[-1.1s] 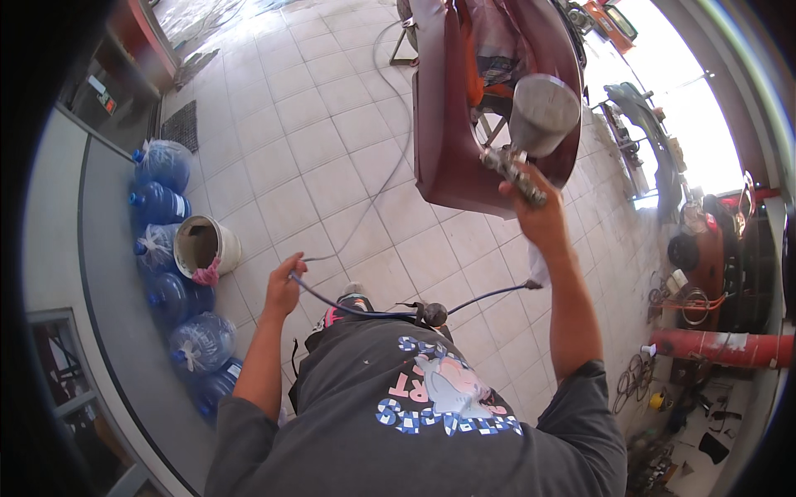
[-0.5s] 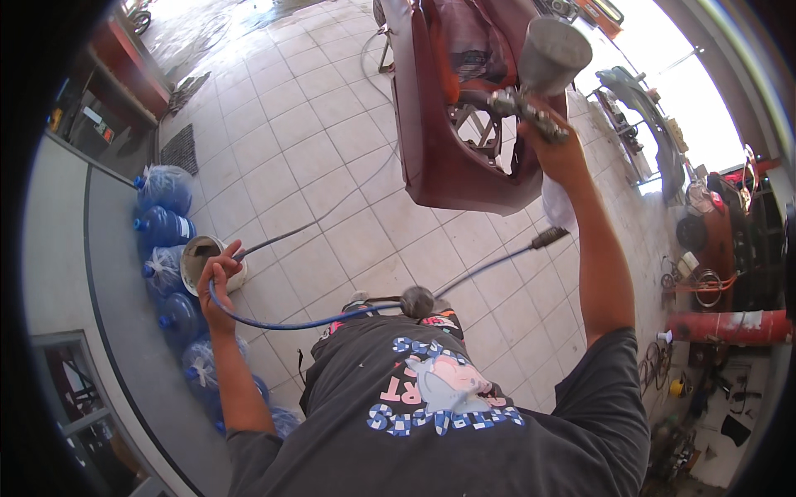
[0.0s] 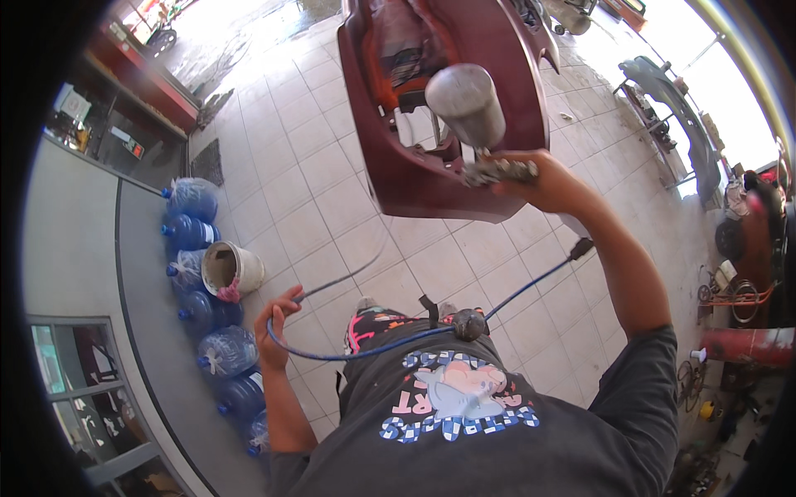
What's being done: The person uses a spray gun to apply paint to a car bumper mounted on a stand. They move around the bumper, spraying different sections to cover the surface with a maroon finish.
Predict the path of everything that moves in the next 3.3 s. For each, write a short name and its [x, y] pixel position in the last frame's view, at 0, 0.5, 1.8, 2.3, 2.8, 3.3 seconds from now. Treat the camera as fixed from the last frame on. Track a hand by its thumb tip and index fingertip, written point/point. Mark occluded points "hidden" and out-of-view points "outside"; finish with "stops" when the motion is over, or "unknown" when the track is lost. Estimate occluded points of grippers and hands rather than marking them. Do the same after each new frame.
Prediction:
metal spray gun with white rag: [483, 152] [455, 6] outside outside outside outside
blue air hose with round filter: [373, 352] [367, 369] [240, 205] [221, 76] [240, 22] [232, 45]
left hand: [271, 304]/[291, 308] [209, 379]/[231, 366] unknown
right hand: [495, 186]/[485, 161] [422, 21]/[431, 34] outside outside outside outside

